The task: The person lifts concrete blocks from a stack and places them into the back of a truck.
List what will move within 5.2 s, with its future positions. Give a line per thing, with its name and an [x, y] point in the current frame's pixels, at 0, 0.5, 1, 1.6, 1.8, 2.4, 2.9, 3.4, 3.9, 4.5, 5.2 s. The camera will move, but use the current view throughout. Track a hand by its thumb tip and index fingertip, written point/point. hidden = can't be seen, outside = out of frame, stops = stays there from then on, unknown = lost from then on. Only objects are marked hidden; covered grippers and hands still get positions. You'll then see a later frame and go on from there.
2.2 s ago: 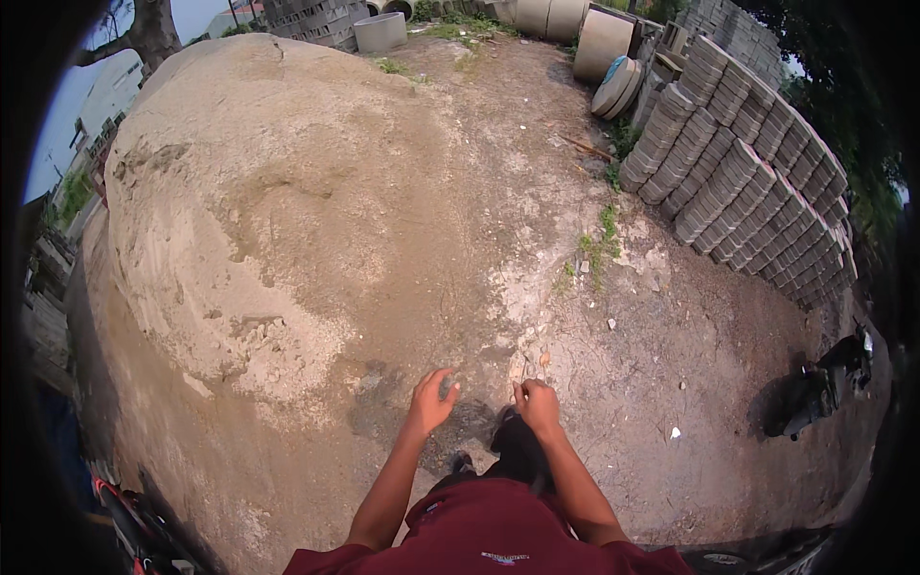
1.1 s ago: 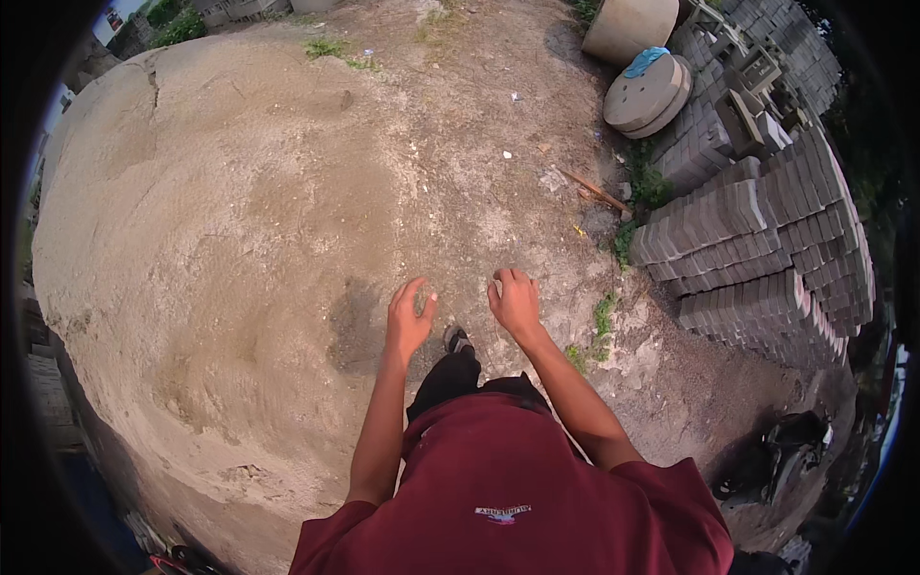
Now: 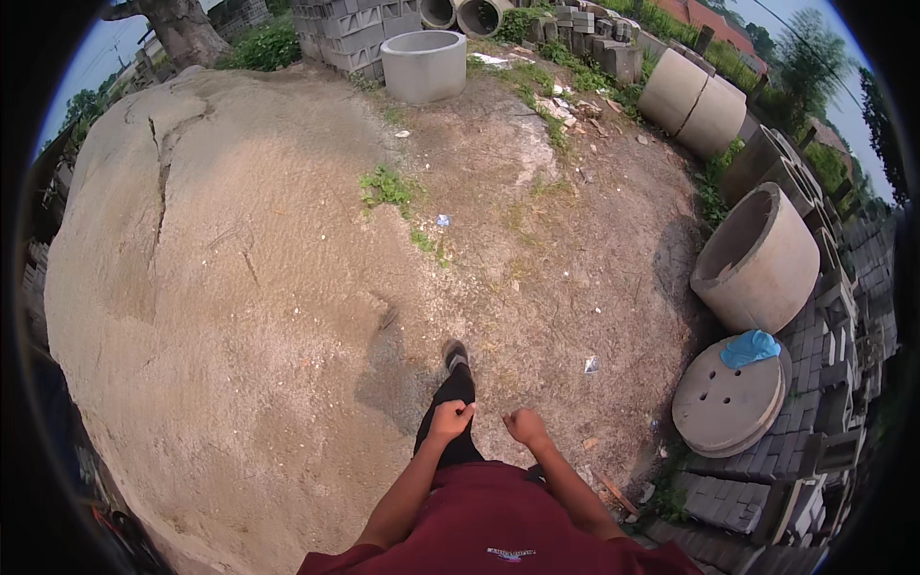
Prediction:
left hand: [474, 407]/[465, 412] [465, 201]/[460, 199] [495, 109]/[491, 109] [493, 44]/[490, 45] [491, 35]/[489, 37] [489, 19]/[488, 21] [472, 8]/[470, 10] [459, 6]/[458, 7] [442, 2]/[440, 4] outside outside/[388, 0]
right hand: [504, 423]/[511, 421] [492, 206]/[498, 202] [518, 112]/[520, 114] [511, 44]/[515, 49] [508, 38]/[512, 42] [504, 21]/[505, 22] [484, 11]/[485, 11] [466, 5]/[466, 5] [451, 1]/[451, 1] outside outside

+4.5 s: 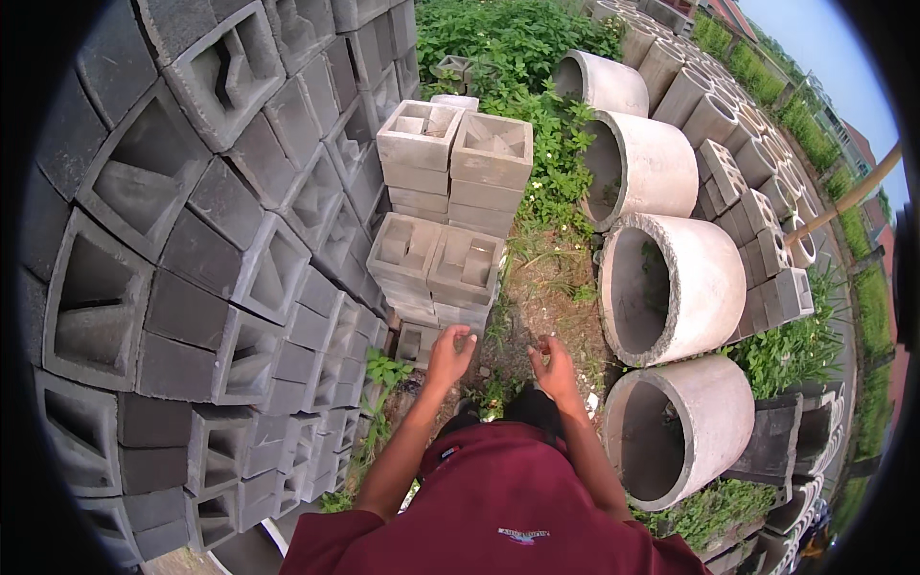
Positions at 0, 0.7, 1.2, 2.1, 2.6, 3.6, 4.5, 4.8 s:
gray square concrete ventilation block: [492, 149] [492, 149] [489, 154] [528, 176] [584, 278] outside outside outside
left hand: [472, 339]/[464, 331] [483, 191]/[462, 212] [498, 176]/[463, 198] [553, 213]/[527, 224] [618, 295]/[597, 319] outside outside unknown
right hand: [531, 352]/[542, 341] [541, 138]/[534, 139] [495, 117]/[487, 142] [524, 146]/[509, 164] [567, 253]/[533, 268] [512, 573]/[486, 574] outside outside

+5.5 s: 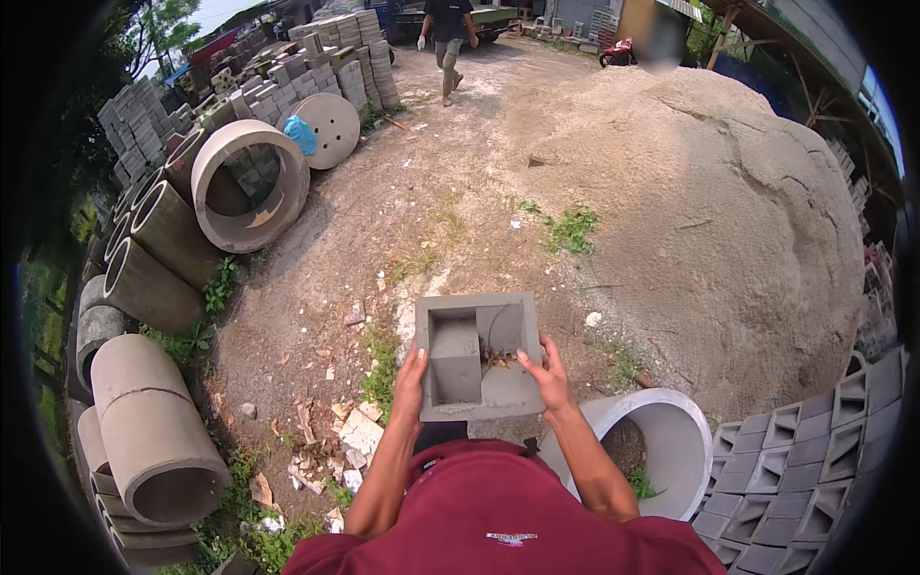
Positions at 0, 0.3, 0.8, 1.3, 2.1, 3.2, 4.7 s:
gray square concrete ventilation block: [479, 355] [472, 234] [487, 127] [483, 80] [478, 46] [484, 26] [511, 16]
left hand: [424, 352]/[426, 338] [426, 223]/[428, 222] [453, 116]/[453, 125] [457, 73]/[457, 80] [458, 43]/[460, 48] [471, 25]/[473, 28] [502, 13]/[501, 17]
right hand: [522, 354]/[533, 332] [507, 233]/[517, 227] [512, 125]/[517, 128] [500, 78]/[504, 79] [492, 42]/[492, 45] [494, 24]/[496, 27] [516, 15]/[519, 16]

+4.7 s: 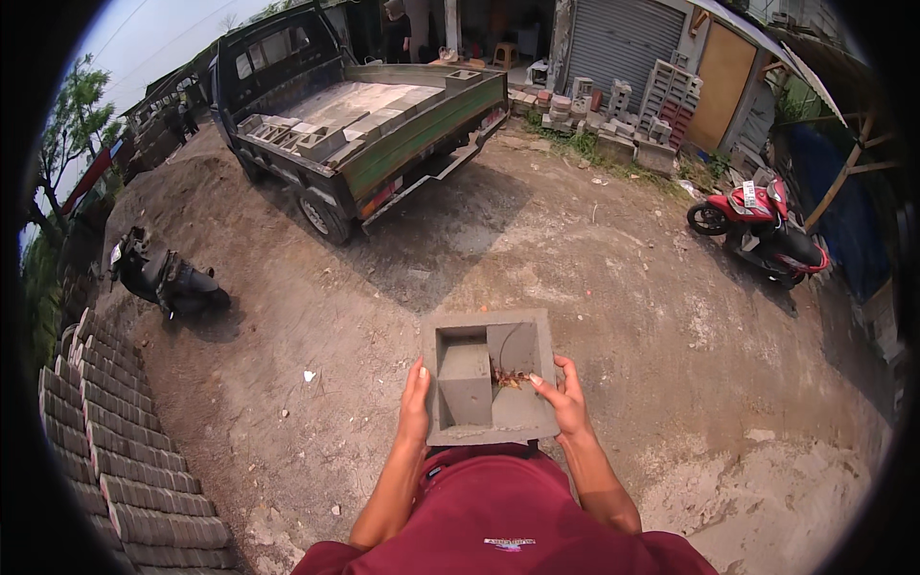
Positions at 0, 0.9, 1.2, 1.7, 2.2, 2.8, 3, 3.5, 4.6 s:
gray square concrete ventilation block: [490, 377] [523, 146] [522, 114] [491, 82] [465, 71] [458, 76] [456, 80] [450, 91] [437, 98]
left hand: [420, 369]/[425, 358] [498, 144]/[490, 146] [503, 115]/[492, 117] [478, 81]/[467, 84] [455, 73]/[444, 79] [453, 89]/[454, 92] [452, 94]/[453, 94] [451, 108]/[448, 107] [443, 112]/[437, 113]
right hand: [535, 379]/[548, 358] [545, 155]/[549, 149] [541, 118]/[541, 114] [507, 83]/[505, 81] [476, 70]/[472, 69] [453, 74]/[451, 79] [447, 76]/[448, 84] [435, 89]/[437, 95] [420, 96]/[425, 103]

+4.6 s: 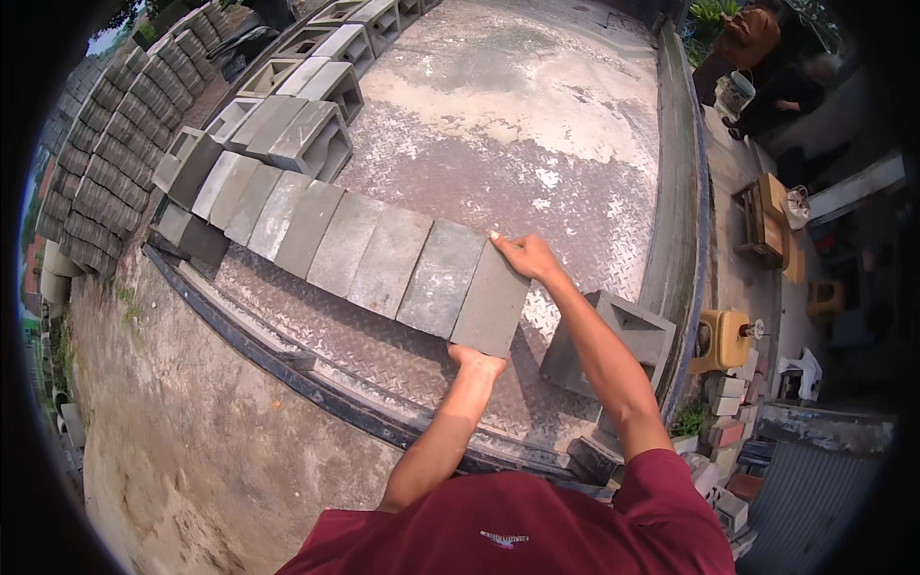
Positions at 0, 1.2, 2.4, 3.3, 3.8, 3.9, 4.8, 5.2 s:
gray square concrete ventilation block: [493, 298] [491, 297] [478, 316] hidden hidden hidden hidden hidden
left hand: [455, 328]/[473, 303] [443, 321]/[465, 295] [322, 391]/[342, 378] [280, 468]/[290, 469] [176, 423]/[180, 420] [170, 413]/[173, 410] [122, 407]/[125, 409] [98, 393]/[100, 392]
right hand: [492, 237]/[506, 254] [495, 237]/[506, 248] [414, 345]/[423, 332] [264, 434]/[268, 428] [190, 378]/[195, 369] [185, 380]/[189, 372] [117, 378]/[120, 374] [110, 376]/[113, 371]

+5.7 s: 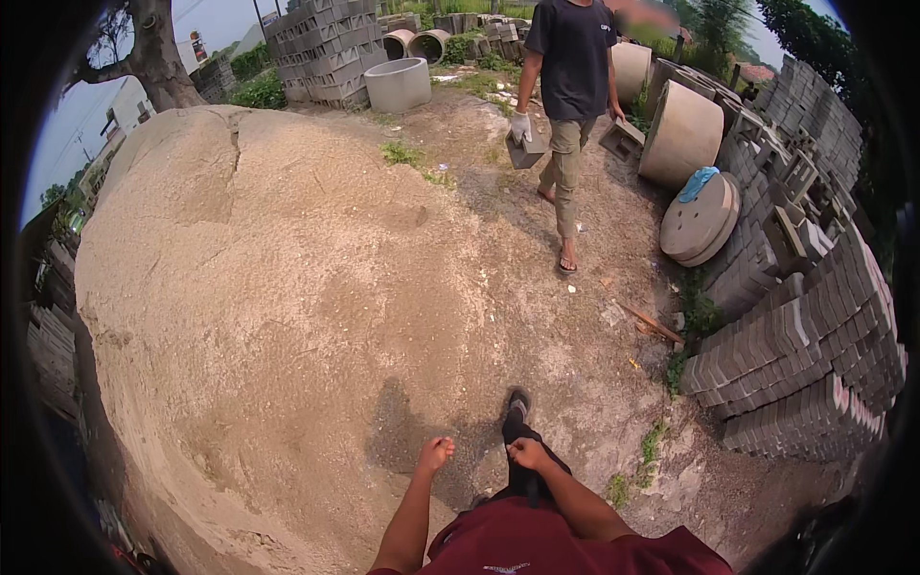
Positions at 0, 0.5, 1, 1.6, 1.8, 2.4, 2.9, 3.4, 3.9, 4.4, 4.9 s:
left hand: [450, 437]/[453, 441] [465, 268]/[467, 276] [467, 181]/[468, 189] [462, 133]/[463, 140] [461, 106]/[462, 111] [457, 73]/[458, 77] [451, 64]/[451, 66] [448, 49]/[449, 52] [435, 44]/[435, 46] [422, 40]/[422, 42] [406, 37]/[405, 39]
right hand: [508, 448]/[511, 449] [503, 298]/[509, 301] [496, 196]/[501, 201] [483, 128]/[485, 133] [487, 115]/[490, 120] [477, 74]/[480, 78] [462, 58]/[466, 60] [458, 49]/[460, 52] [445, 40]/[447, 42] [430, 37]/[431, 39] [413, 38]/[413, 38]

